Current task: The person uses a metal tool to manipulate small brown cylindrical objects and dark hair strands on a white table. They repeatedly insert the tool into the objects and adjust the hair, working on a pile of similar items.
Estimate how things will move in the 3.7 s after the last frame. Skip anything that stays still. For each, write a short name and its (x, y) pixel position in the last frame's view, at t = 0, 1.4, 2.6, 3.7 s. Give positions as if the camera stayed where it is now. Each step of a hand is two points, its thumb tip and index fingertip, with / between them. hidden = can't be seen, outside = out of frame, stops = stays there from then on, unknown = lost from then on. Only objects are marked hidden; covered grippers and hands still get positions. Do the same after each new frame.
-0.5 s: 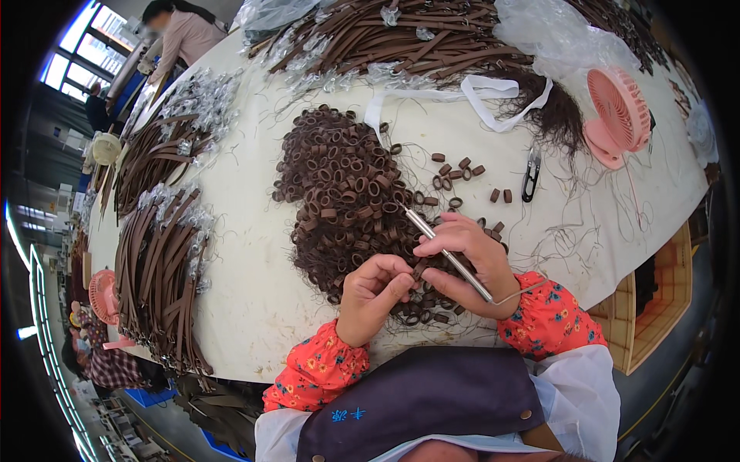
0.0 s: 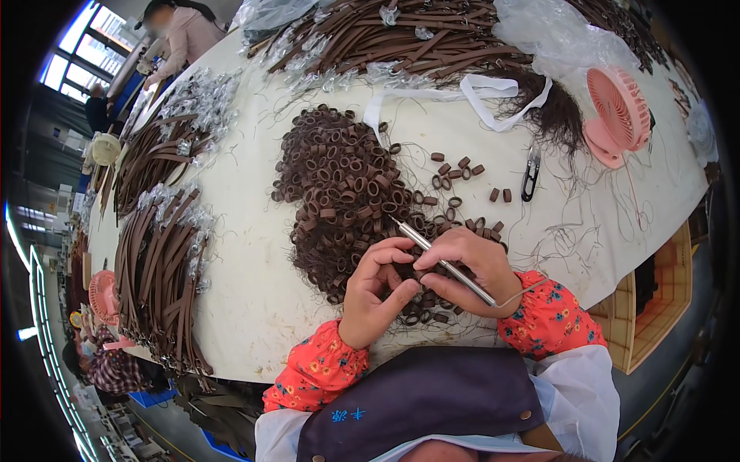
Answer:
silver metal pen-shaped tool: (446, 264) (480, 247) (477, 246) (468, 261)
left hand: (413, 280)/(408, 259) (401, 273)/(404, 266) stops
right hand: (430, 279)/(427, 262) (464, 248)/(447, 265) (452, 256)/(440, 254) (434, 276)/(431, 262)

